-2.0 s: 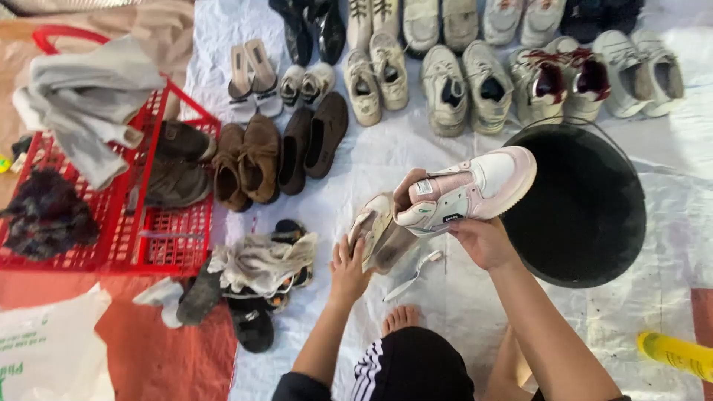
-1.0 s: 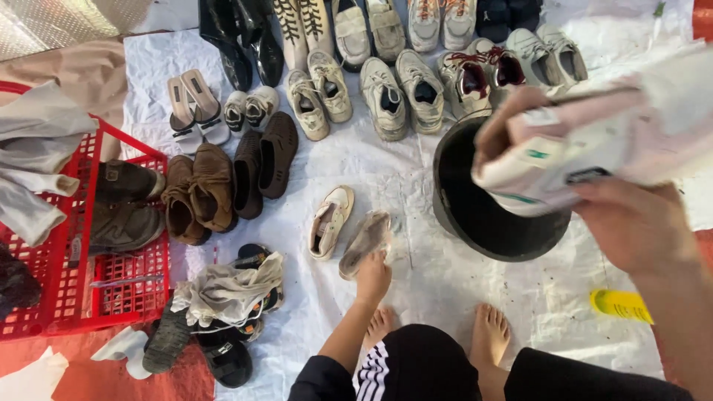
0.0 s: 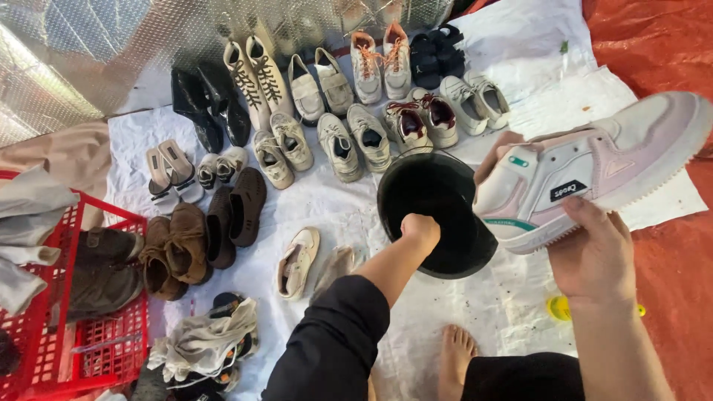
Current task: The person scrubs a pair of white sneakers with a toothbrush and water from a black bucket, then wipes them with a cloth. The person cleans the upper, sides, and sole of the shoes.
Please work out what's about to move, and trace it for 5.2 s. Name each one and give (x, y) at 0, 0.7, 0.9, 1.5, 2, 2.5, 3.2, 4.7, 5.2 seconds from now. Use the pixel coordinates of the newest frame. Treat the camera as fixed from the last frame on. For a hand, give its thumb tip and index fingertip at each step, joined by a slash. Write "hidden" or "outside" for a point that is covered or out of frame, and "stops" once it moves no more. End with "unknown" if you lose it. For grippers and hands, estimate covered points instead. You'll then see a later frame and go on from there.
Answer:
pink and white high-top sneaker: (585, 169) (593, 152) (564, 151) (531, 166) (510, 165) (505, 167) (472, 160) (477, 161) (486, 167)
white and purple toothbrush: (360, 261) (421, 242) (427, 222) (401, 207) (411, 206) (453, 260) (468, 281) (428, 251) (406, 243)
left hand: (408, 240)/(420, 248) (388, 235)/(391, 238) (404, 222)/(394, 223) (393, 196)/(385, 204) (395, 198)/(387, 211) (412, 203)/(390, 218) (434, 213)/(405, 215) (424, 209)/(394, 206) (403, 199)/(379, 195)
right hand: (569, 203)/(570, 164) (568, 178)/(596, 179) (597, 165)/(568, 132) (581, 144)/(540, 121) (543, 167)/(509, 151) (544, 165)/(508, 156) (517, 153)/(501, 156) (521, 150)/(492, 148) (527, 150)/(485, 148)

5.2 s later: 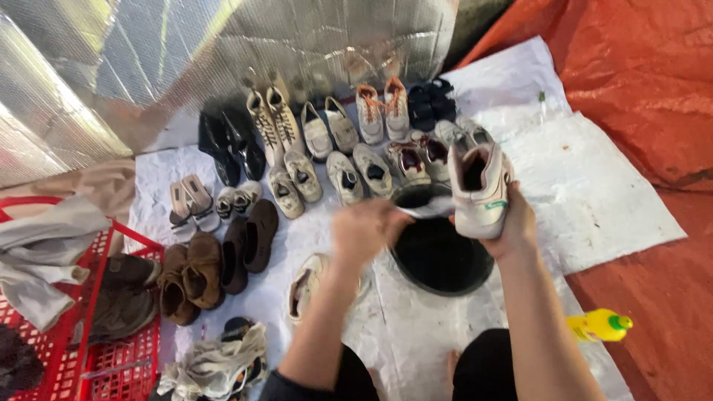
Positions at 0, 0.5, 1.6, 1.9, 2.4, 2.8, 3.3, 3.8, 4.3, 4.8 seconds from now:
pink and white high-top sneaker: (480, 187) (470, 181) (488, 201) (481, 208) (503, 203) (503, 203) (471, 196) (436, 198) (429, 200) (441, 198)
white and purple toothbrush: (423, 211) (451, 224) (420, 210) (391, 177) (449, 229) (447, 235) (411, 193) (387, 190) (394, 182) (412, 201)
left hand: (412, 214)/(391, 212) (431, 222)/(409, 225) (411, 215)/(401, 226) (381, 194)/(376, 197) (430, 233)/(414, 233) (426, 235)/(410, 234) (395, 205)/(386, 217) (383, 198)/(366, 211) (385, 192)/(374, 204) (402, 203)/(383, 218)
right hand: (513, 173)/(479, 172) (495, 179)/(467, 173) (501, 174)/(445, 180) (499, 177)/(445, 183) (499, 173)/(449, 178) (497, 178)/(451, 181) (511, 184)/(452, 195) (434, 228)/(447, 173) (420, 236)/(435, 177) (435, 223)/(455, 167)

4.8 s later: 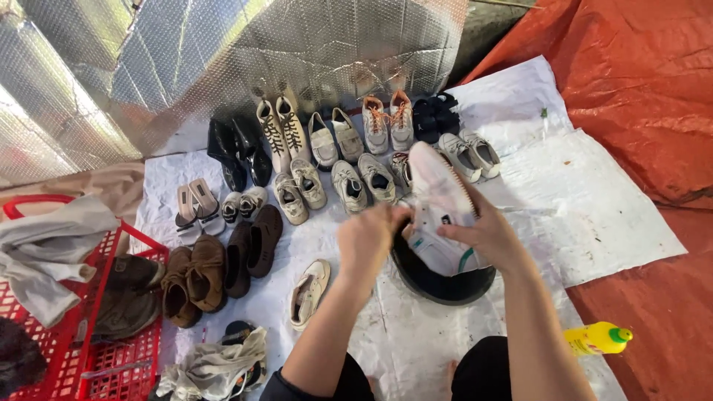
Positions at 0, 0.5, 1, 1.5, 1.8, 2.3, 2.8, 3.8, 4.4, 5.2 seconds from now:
pink and white high-top sneaker: (442, 209) (448, 209) (450, 213) (477, 181) (494, 178) (497, 197) (492, 208) (465, 213) (481, 207) (480, 209)
white and purple toothbrush: (414, 212) (425, 224) (440, 240) (417, 260) (431, 273) (439, 281) (425, 245) (449, 238) (418, 210) (423, 213)
left hand: (404, 214)/(385, 227) (413, 225)/(395, 231) (426, 236)/(404, 241) (401, 263)/(402, 251) (415, 278)/(414, 279) (421, 278)/(422, 282) (411, 255)/(412, 244) (419, 234)/(406, 239) (443, 265)/(431, 245) (435, 262)/(431, 244)
right hand: (437, 233)/(456, 180) (435, 235)/(455, 176) (437, 236)/(454, 178) (528, 195)/(512, 188) (543, 196)/(512, 178) (547, 196)/(511, 175) (526, 193)/(490, 185) (495, 188)/(482, 195) (521, 201)/(495, 183) (512, 201)/(490, 174)

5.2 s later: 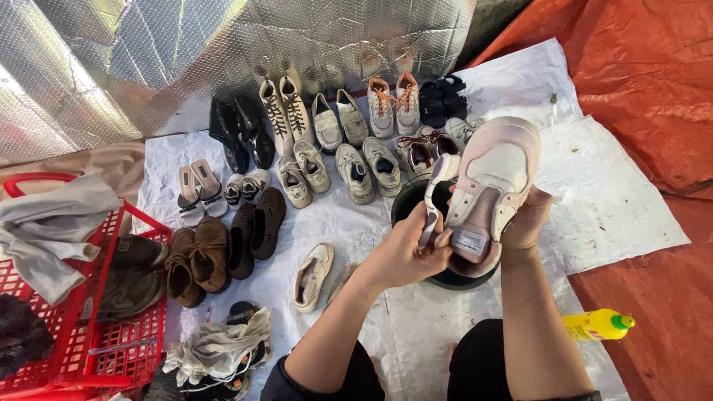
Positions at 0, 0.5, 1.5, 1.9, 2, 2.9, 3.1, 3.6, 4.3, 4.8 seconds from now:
pink and white high-top sneaker: (490, 195) (418, 197) (435, 204) (428, 187) (420, 191) (426, 190) (437, 189) (429, 187) (426, 195) (423, 225)
white and purple toothbrush: (435, 198) (377, 159) (394, 153) (456, 179) (464, 182) (465, 181) (472, 186) (472, 201) (456, 178) (417, 162)
left hand: (444, 248)/(442, 230) (403, 205)/(397, 202) (399, 194)/(394, 191) (445, 212)/(441, 206) (452, 216)/(446, 206) (451, 218)/(447, 207) (452, 230)/(449, 227) (450, 234)/(446, 233) (439, 223)/(433, 215) (430, 203)/(409, 195)
right hand: (524, 188)/(502, 160) (421, 240)/(414, 190) (491, 180)/(482, 179) (472, 183)/(471, 178) (484, 179)/(481, 171) (470, 196)/(473, 177) (467, 202)/(470, 176) (463, 193)/(470, 164) (445, 201)/(441, 186) (453, 216)/(457, 172)

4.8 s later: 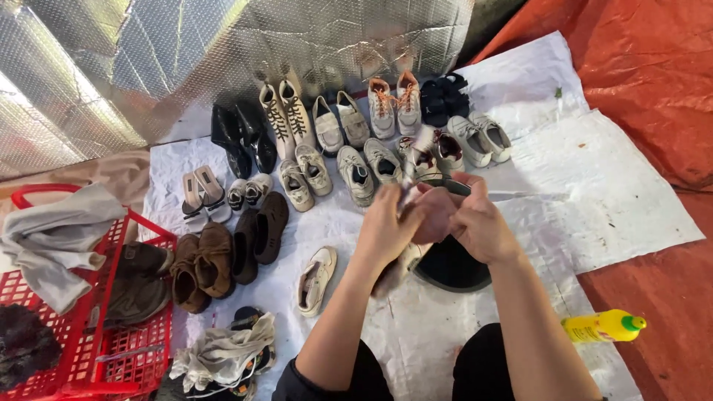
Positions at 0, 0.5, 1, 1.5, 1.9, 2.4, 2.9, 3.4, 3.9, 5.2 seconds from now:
pink and white high-top sneaker: (421, 228) (423, 224) (417, 224) (425, 218) (460, 215) (467, 211) (466, 227) (453, 235) (451, 234) (438, 227)
white and purple toothbrush: (413, 165) (366, 162) (363, 165) (361, 161) (423, 239) (424, 236) (426, 195) (449, 208) (447, 207) (438, 193)
left hand: (427, 206)/(406, 199) (401, 187)/(396, 196) (396, 185)/(387, 195) (390, 178)/(389, 191) (413, 244)/(412, 234) (410, 242)/(407, 249) (409, 211)/(406, 218) (426, 220)/(415, 222) (419, 215)/(408, 219) (422, 245)/(437, 206)
right hand: (451, 219)/(455, 174) (413, 221)/(422, 187) (436, 191)/(423, 200) (433, 193)/(432, 203) (479, 181)/(475, 196) (473, 182)/(472, 186) (455, 209)/(458, 206) (444, 216)/(447, 210) (440, 211)/(443, 204) (448, 201)/(443, 193)

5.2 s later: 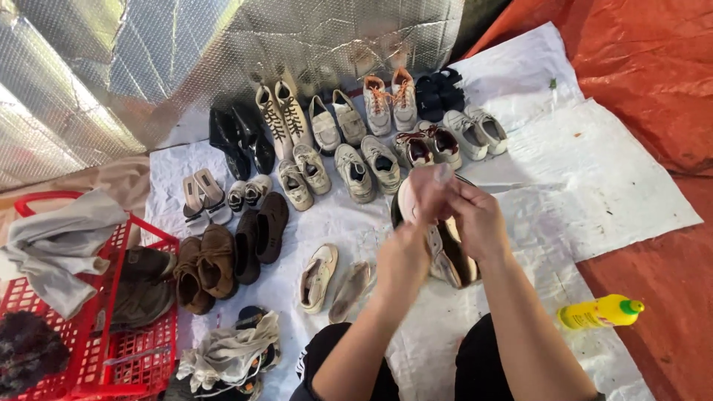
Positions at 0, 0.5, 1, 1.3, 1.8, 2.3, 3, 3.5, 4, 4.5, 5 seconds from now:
pink and white high-top sneaker: (437, 221) (430, 210) (433, 212) (432, 210) (438, 211) (445, 211) (441, 207) (434, 215) (446, 221) (432, 208) (451, 208)
white and purple toothbrush: (436, 187) (434, 171) (432, 165) (427, 162) (444, 174) (458, 185) (447, 171) (388, 160) (454, 186) (463, 192) (458, 185)
left hand: (422, 239)/(435, 200) (422, 231)/(431, 195) (419, 227)/(430, 200) (415, 227)/(423, 203) (427, 226)/(438, 182) (436, 235)/(447, 198) (428, 228)/(438, 195) (409, 191)/(399, 175) (428, 221)/(432, 217) (438, 230)/(440, 207) (434, 230)/(436, 188)
right hand: (446, 195)/(440, 187) (437, 194)/(434, 176) (445, 195)/(445, 179) (442, 185)/(444, 164) (440, 197)/(447, 171) (456, 196)/(457, 171) (446, 193)/(447, 172) (444, 188)/(464, 154) (459, 184)/(454, 172) (463, 174)/(459, 163) (463, 173)/(462, 156)

